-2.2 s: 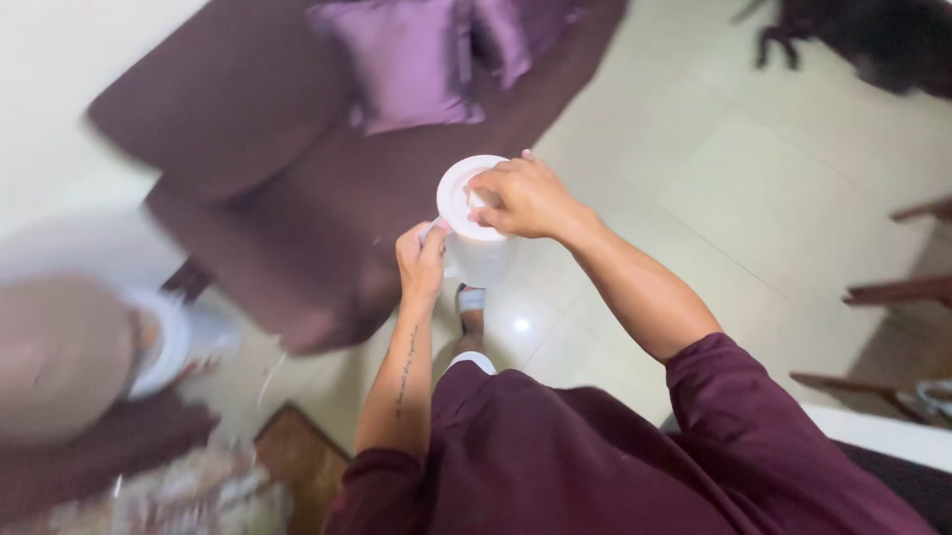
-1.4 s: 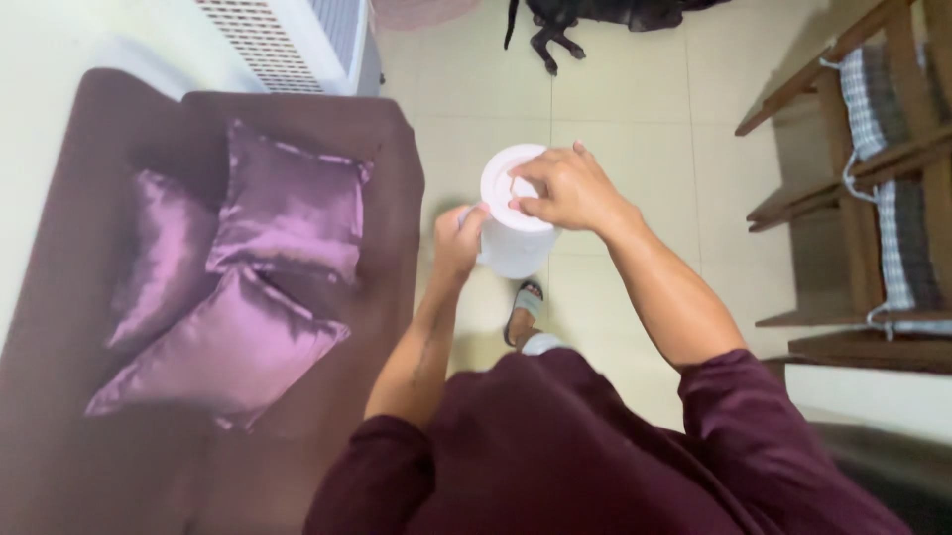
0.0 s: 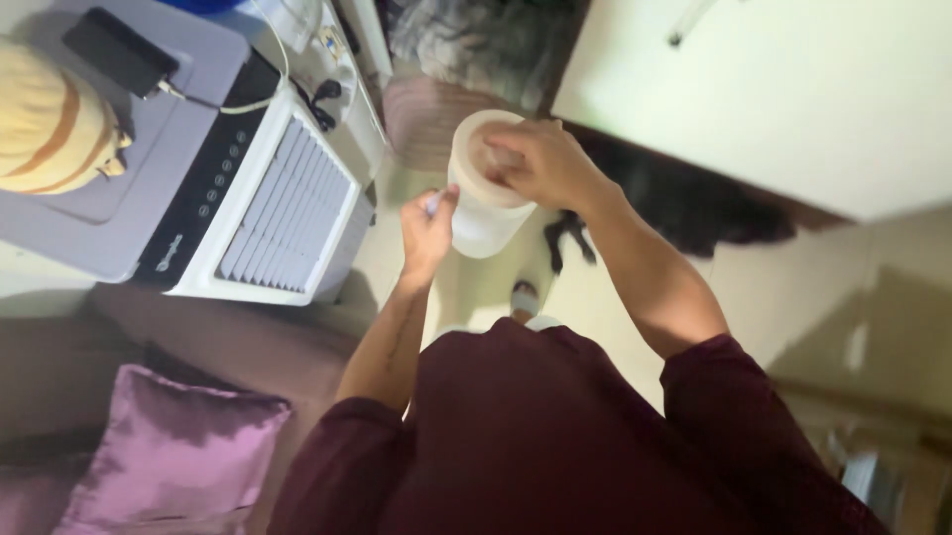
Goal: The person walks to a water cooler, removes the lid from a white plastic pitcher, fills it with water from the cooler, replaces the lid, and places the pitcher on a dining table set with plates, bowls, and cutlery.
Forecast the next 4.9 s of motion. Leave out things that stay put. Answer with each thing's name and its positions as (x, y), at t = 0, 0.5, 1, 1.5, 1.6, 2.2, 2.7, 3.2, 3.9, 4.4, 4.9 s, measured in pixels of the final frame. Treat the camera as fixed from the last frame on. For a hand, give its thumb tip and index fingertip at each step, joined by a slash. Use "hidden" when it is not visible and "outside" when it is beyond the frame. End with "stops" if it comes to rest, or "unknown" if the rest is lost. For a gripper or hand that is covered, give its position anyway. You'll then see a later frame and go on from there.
translucent white plastic pitcher: (486, 208) (438, 80) outside outside outside outside outside (392, 58) (370, 96) (356, 94) (358, 90)
round pinkish-white pitcher lid: (495, 158) outside outside outside outside outside hidden hidden hidden hidden hidden
left hand: (452, 188)/(449, 217) (392, 82)/(405, 116) outside outside outside outside (342, 10)/(363, 38) (389, 73)/(405, 91) (379, 107)/(395, 121) (361, 99)/(384, 112) (367, 98)/(382, 109)
right hand: (491, 176)/(485, 138) outside outside outside outside outside outside (376, 28)/(380, 35) (359, 81)/(352, 80) (358, 73)/(365, 75) (362, 64)/(369, 70)

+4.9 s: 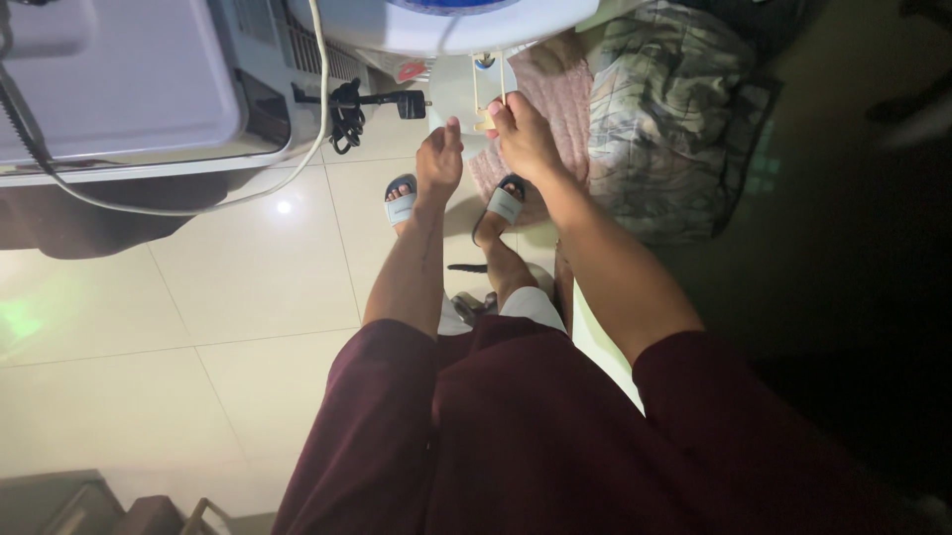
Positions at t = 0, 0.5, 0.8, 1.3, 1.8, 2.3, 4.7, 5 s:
translucent white plastic pitcher: (466, 94) (466, 96) (468, 97) (478, 97) (477, 96) (476, 97) (468, 121) (467, 118)
cream dispenser tap handle: (488, 107) (489, 108) (489, 110) (532, 74) (532, 63) (532, 65) hidden hidden
left hand: (453, 124)/(459, 136) (453, 119)/(460, 146) (452, 119)/(461, 146) (453, 116)/(460, 144) (452, 115)/(458, 144) (451, 116)/(458, 143) (449, 132)/(455, 159) (451, 128)/(457, 158)
right hand: (491, 105)/(493, 113) (493, 107)/(492, 115) (493, 106)/(493, 114) (548, 64)/(541, 59) (546, 49)/(545, 44) (544, 49)/(544, 45) (521, 101)/(526, 101) (521, 98)/(528, 96)

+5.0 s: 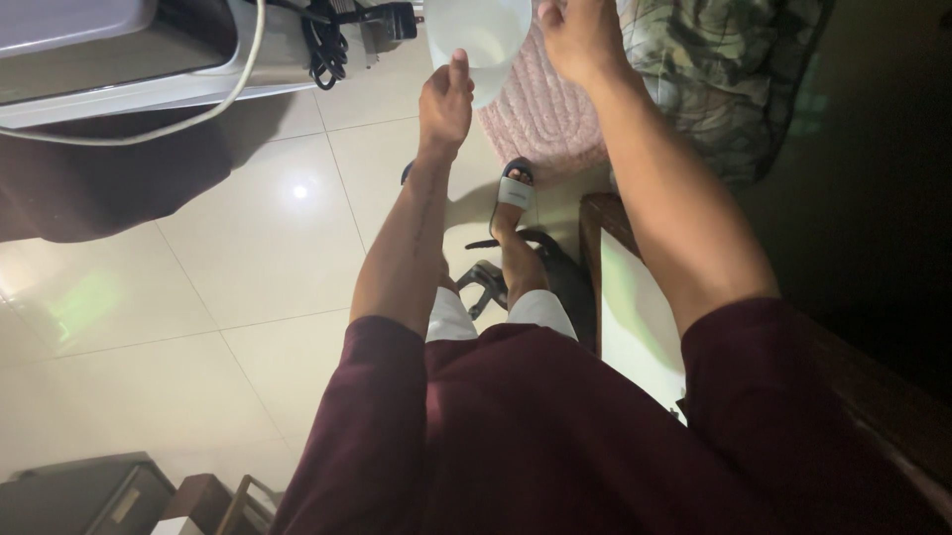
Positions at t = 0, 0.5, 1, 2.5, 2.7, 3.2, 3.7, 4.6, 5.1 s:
right hand: (542, 1)/outside (540, 11)/outside (541, 17)/outside (545, 20)/outside (545, 22)/outside (546, 19)/outside (544, 20)/outside (547, 21)/outside (557, 20)/outside

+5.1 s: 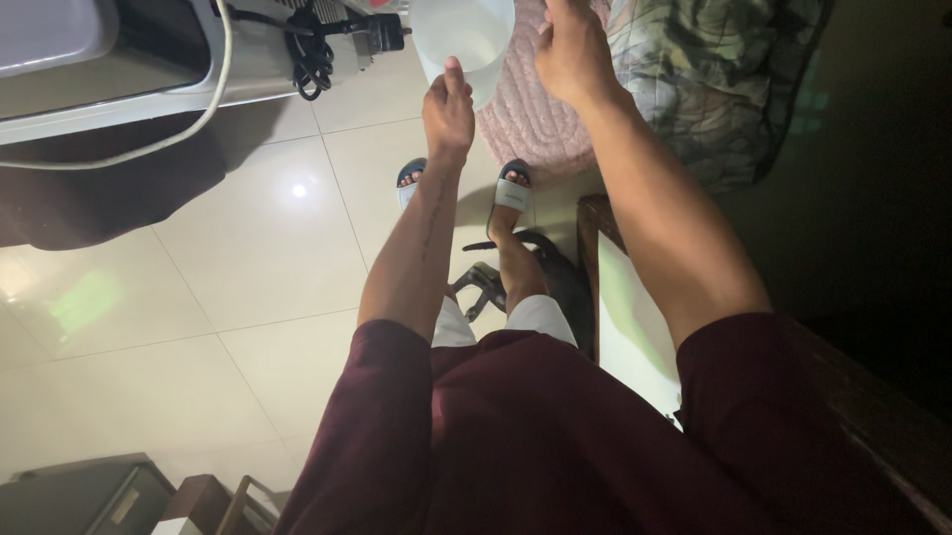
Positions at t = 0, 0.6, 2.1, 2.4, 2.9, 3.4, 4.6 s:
right hand: (550, 27)/outside (550, 28)/outside (546, 34)/(542, 0) (540, 45)/(543, 12) (540, 45)/(544, 17) (538, 44)/(539, 14) (498, 67)/(521, 2)

